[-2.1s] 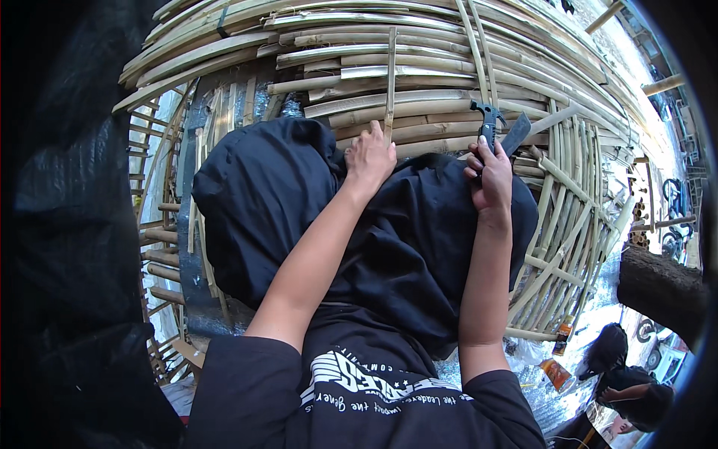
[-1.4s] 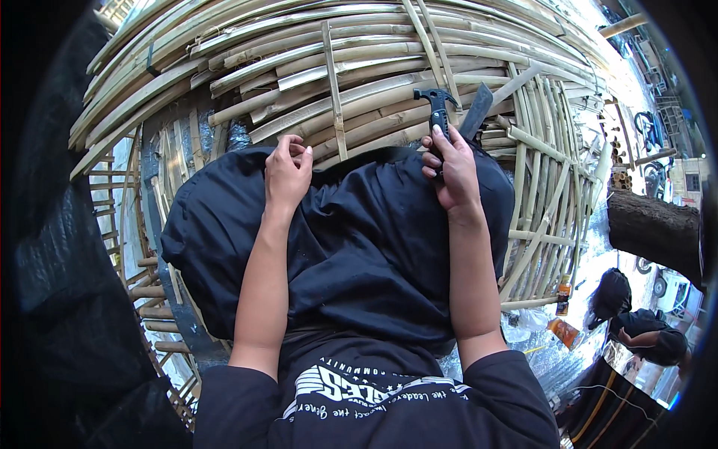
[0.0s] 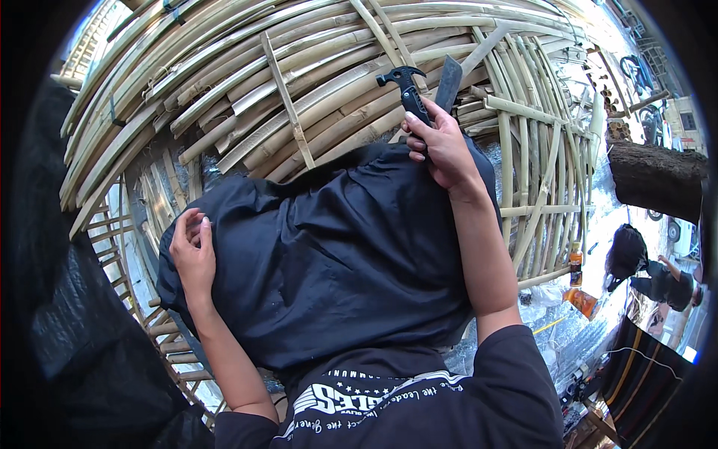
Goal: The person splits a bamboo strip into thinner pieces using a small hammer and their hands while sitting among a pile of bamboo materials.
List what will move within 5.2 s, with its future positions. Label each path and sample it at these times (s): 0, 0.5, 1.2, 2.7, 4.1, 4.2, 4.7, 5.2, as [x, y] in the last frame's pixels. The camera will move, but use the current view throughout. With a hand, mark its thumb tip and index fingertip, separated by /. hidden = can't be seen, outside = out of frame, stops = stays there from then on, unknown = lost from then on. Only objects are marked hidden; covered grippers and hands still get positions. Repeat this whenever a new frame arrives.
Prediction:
small black claw hammer: [413, 102] [415, 104] [406, 109] [475, 78] [287, 42] [285, 45] [295, 42] [285, 49]
left hand: [209, 220]/[202, 210] [229, 200]/[222, 185] [280, 42]/[264, 39] [272, 45]/[263, 51] [277, 47]/[272, 51] stops
right hand: [405, 115]/[404, 100] [410, 123]/[414, 102] [404, 125]/[406, 105] [469, 96]/[473, 77] [289, 56]/[300, 44] [289, 54]/[298, 44] [290, 52]/[294, 38] [287, 53]/[290, 32]

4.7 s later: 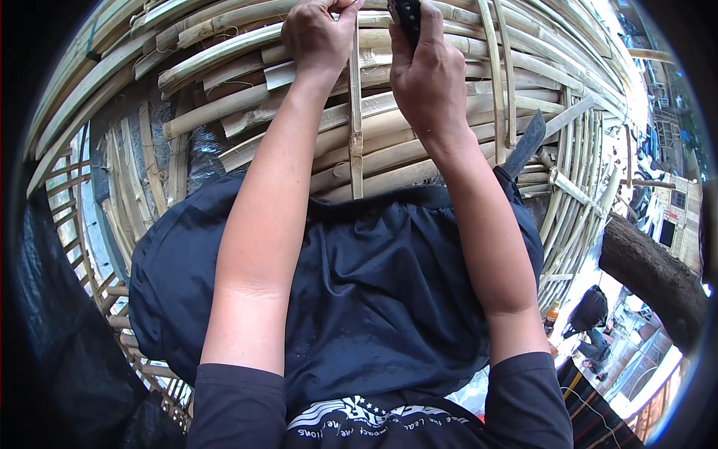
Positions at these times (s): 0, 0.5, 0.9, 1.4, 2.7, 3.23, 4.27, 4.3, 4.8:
small black claw hammer: [408, 16] [393, 20] [397, 22] [401, 27] [392, 34] [414, 34] [390, 37] [401, 36] [392, 35]
right hand: [396, 27]/[406, 8] [396, 27]/[413, 1] [389, 31]/[402, 12] [387, 32]/[404, 3] [388, 44]/[404, 17] [387, 41]/[404, 10] [380, 36]/[394, 9] [387, 38]/[402, 12] [383, 44]/[405, 23]

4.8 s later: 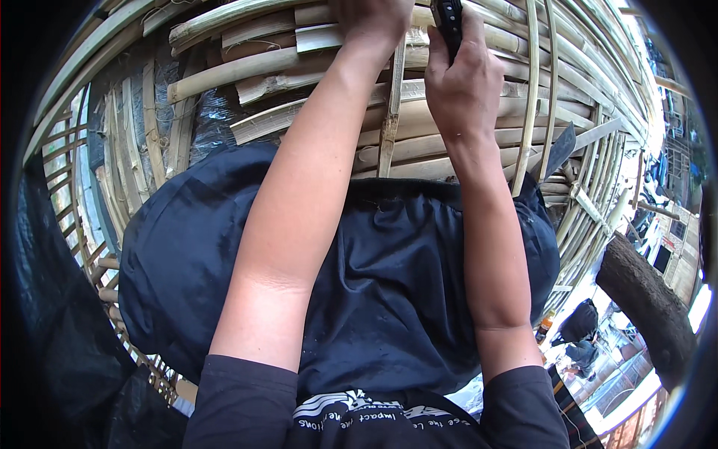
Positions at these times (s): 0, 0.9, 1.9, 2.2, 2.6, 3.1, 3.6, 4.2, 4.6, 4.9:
small black claw hammer: [449, 18] [482, 24] [459, 17] [473, 21] [479, 22] [444, 15] [474, 16] [455, 10] [441, 11] [489, 21]
right hand: [438, 26]/[465, 9] [456, 25]/[478, 3] [450, 22]/[466, 0] [449, 22]/outside [444, 22]/[462, 8] [427, 22]/[458, 8] [437, 25]/[460, 8] [430, 22]/[456, 12] [434, 24]/[462, 13] [446, 23]/[471, 18]

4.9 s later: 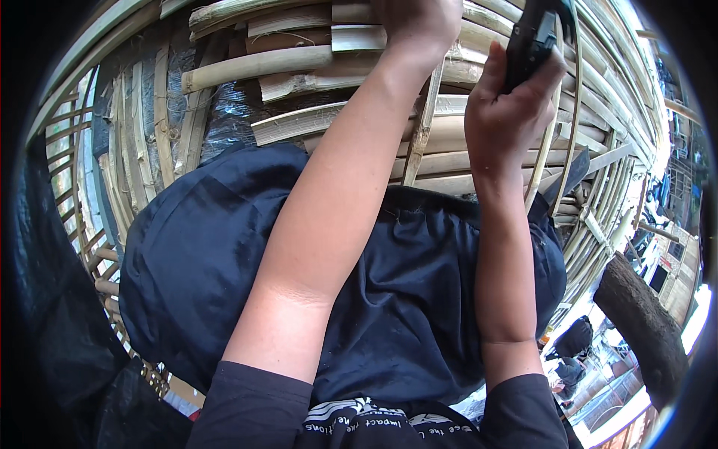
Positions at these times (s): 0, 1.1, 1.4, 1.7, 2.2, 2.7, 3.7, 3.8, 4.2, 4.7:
small black claw hammer: [532, 40] [499, 27] [514, 25] [517, 32] [531, 31] [558, 41] [493, 31] [532, 36] [539, 34] [532, 34]
right hand: [490, 36]/[513, 35] [478, 33]/[510, 34] [489, 33]/[513, 35] [486, 34]/[511, 39] [497, 23]/[516, 33] [537, 27]/[539, 28] [475, 30]/[499, 34] [494, 26]/[520, 37] stops

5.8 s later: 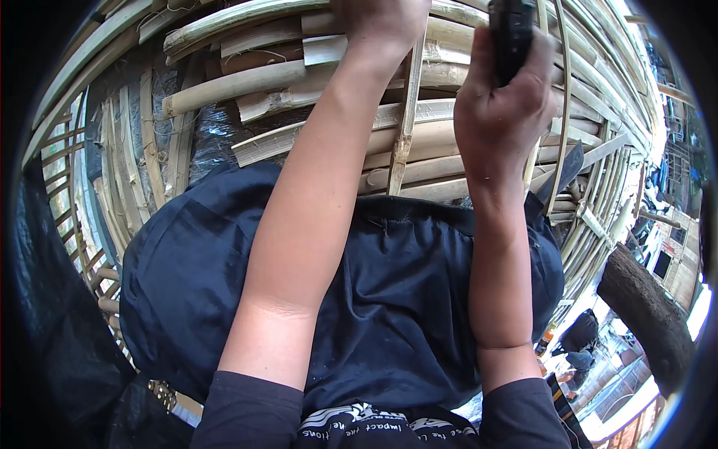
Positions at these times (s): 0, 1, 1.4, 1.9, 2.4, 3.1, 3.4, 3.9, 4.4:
small black claw hammer: [510, 34] [474, 34] [523, 23] [527, 26] [483, 28] [471, 30] [475, 32] [506, 35] [512, 33]
right hand: [464, 27]/[489, 33] [455, 35]/[477, 37] [474, 16]/[504, 28] [494, 19]/[506, 33] [456, 30]/[479, 28] [454, 39]/[475, 30] [455, 36]/[477, 33] [462, 31]/[484, 34] [465, 34]/[487, 38]

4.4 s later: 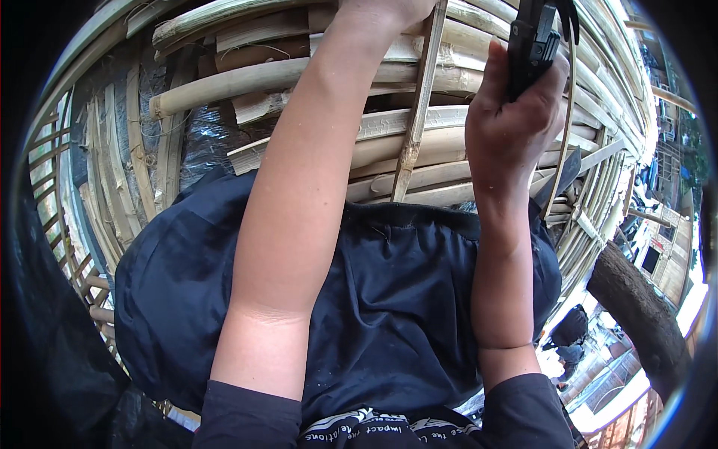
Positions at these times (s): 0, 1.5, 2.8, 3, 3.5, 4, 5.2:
small black claw hammer: [532, 49] [521, 48] [532, 51] [494, 41] [555, 53] [533, 41] [572, 69]
right hand: [485, 46]/[505, 51] [480, 47]/[505, 53] [480, 49]/[510, 54] [468, 53]/[497, 48] [512, 54]/[538, 62] [496, 49]/[527, 45] [521, 54]/[546, 61]

